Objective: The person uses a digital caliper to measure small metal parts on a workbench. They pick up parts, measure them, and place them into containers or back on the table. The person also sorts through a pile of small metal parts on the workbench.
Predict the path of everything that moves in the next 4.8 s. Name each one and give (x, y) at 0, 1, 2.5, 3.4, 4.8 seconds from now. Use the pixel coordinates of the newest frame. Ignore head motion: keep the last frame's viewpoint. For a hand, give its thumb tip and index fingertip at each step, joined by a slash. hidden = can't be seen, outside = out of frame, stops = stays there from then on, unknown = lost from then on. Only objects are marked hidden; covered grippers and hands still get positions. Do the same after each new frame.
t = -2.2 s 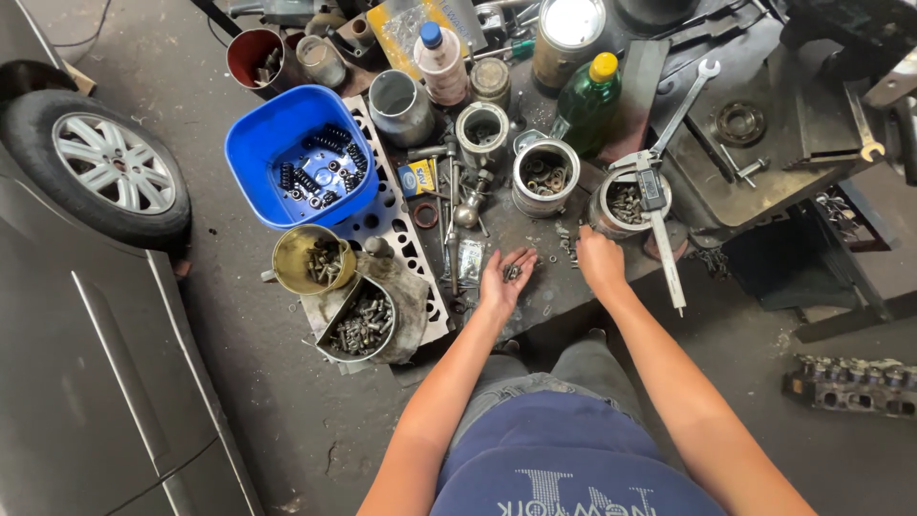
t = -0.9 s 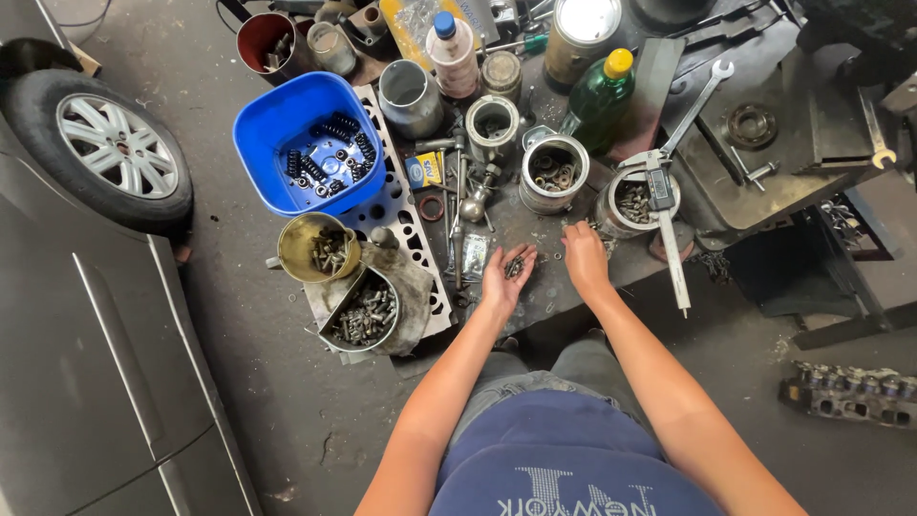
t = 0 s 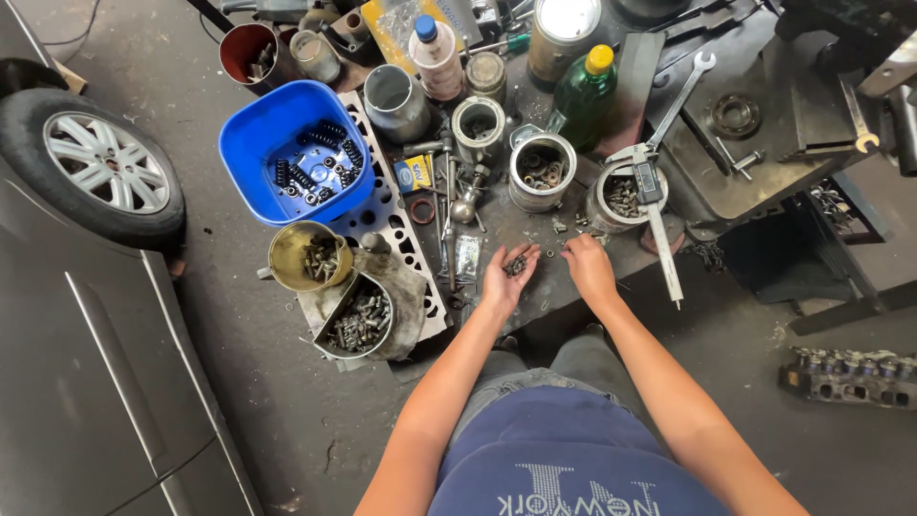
handful of small dark bolts: (516, 265) (518, 266) (518, 264) (496, 265) hidden
left hand: (502, 245)/(529, 244) (505, 243)/(535, 245) (504, 242)/(531, 242) (488, 238)/(506, 251) (544, 229)/(552, 238)
right hand: (562, 254)/(567, 249) (574, 261)/(579, 255) (566, 249)/(569, 240) (519, 246)/(520, 237) (553, 254)/(559, 252)

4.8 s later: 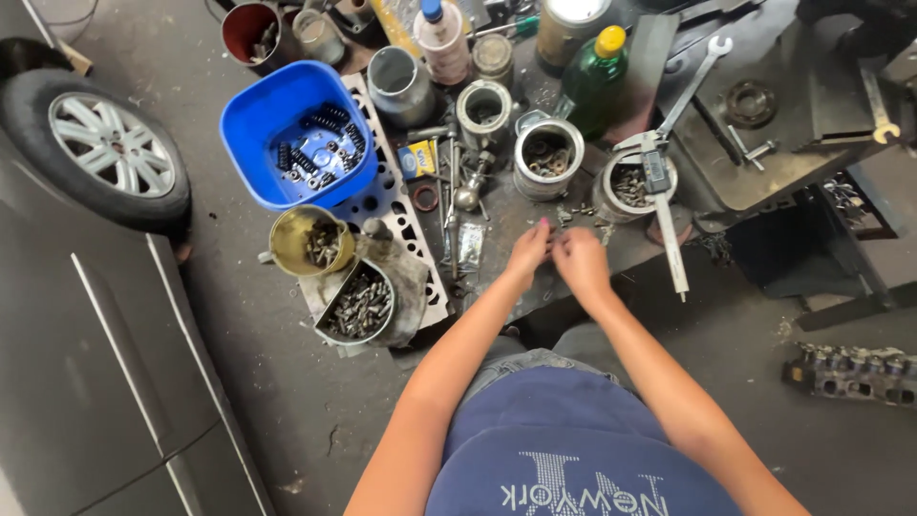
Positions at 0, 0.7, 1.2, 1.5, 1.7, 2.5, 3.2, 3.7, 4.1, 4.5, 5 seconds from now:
handful of small silver nuts: hidden hidden (526, 257) (525, 253) (524, 253) (518, 253) (519, 254) (516, 257) (522, 259) (504, 258) (501, 251)
left hand: (548, 218)/(556, 227) (536, 225)/(561, 230) (516, 232)/(540, 234) (514, 230)/(539, 232) (514, 230)/(538, 230) (506, 227)/(533, 227) (504, 228)/(531, 227) (502, 230)/(529, 228) (508, 231)/(536, 229) (489, 233)/(515, 227) (489, 226)/(514, 221)
right hand: (557, 243)/(563, 242) (578, 242)/(585, 236) (559, 233)/(556, 221) (559, 235)/(557, 225) (553, 231)/(556, 222) (557, 245)/(556, 236) (536, 238)/(537, 231) (547, 224)/(553, 221) (555, 219)/(563, 209) (563, 199)/(571, 193) (548, 240)/(549, 234)

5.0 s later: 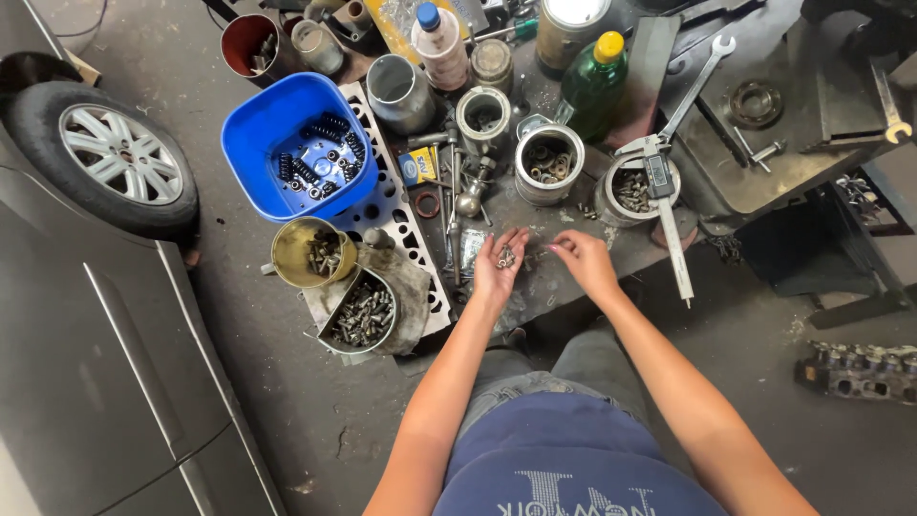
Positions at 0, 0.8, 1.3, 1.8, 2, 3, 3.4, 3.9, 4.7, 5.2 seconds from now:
handful of small silver nuts: (504, 258) (482, 250) (483, 253) (494, 259) (503, 263) (509, 264) (515, 265) (516, 266) (504, 261) (502, 262)
left hand: (491, 233)/(517, 228) (464, 226)/(488, 216) (466, 230)/(488, 219) (478, 235)/(502, 227) (487, 238)/(513, 231) (496, 239)/(522, 233) (503, 241)/(528, 237) (506, 242)/(531, 238) (491, 239)/(517, 233) (489, 239)/(514, 233)
right hand: (551, 247)/(552, 241) (549, 267)/(555, 262) (554, 177)/(560, 171) (576, 229)/(584, 206) (577, 219)/(583, 201) (599, 232)/(591, 210) (576, 236)/(574, 225) (587, 225)/(586, 209) (595, 228)/(588, 213) (559, 236)/(552, 223)

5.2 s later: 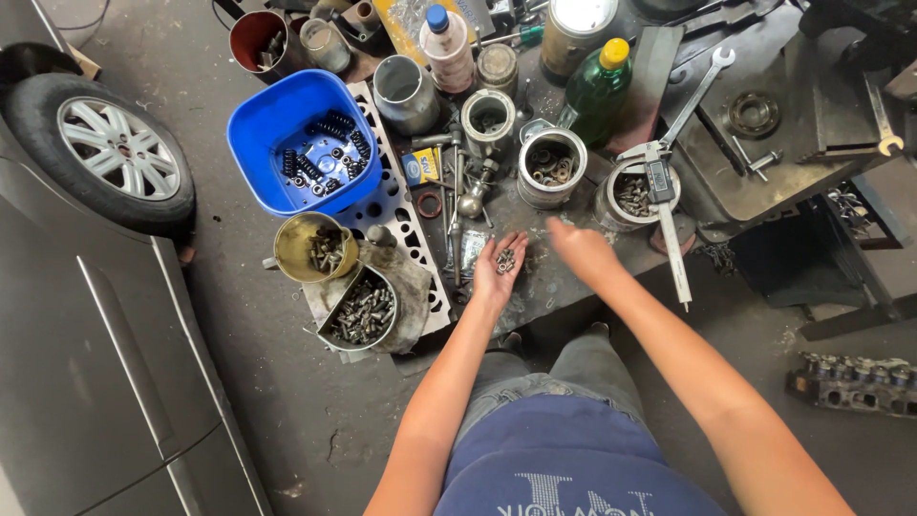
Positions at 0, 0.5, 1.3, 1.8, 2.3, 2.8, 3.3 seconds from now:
yellow plastic cup of bolts: (314, 248) (314, 248) (314, 248) (314, 248) (314, 248) (314, 252) (272, 267)
handful of small silver nuts: (504, 261) (476, 251) (451, 276) hidden hidden hidden hidden
left hand: (492, 238)/(517, 232) (460, 228)/(483, 217) (430, 244)/(459, 229) (342, 319)/(328, 298) (293, 347)/(325, 303) (334, 285)/(286, 266) (300, 294)/(263, 314)
right hand: (562, 236)/(556, 223) (545, 314)/(545, 302) (443, 276)/(438, 267) (360, 321)/(347, 316) (330, 377)/(305, 341) (385, 328)/(380, 309) (574, 279)/(577, 268)

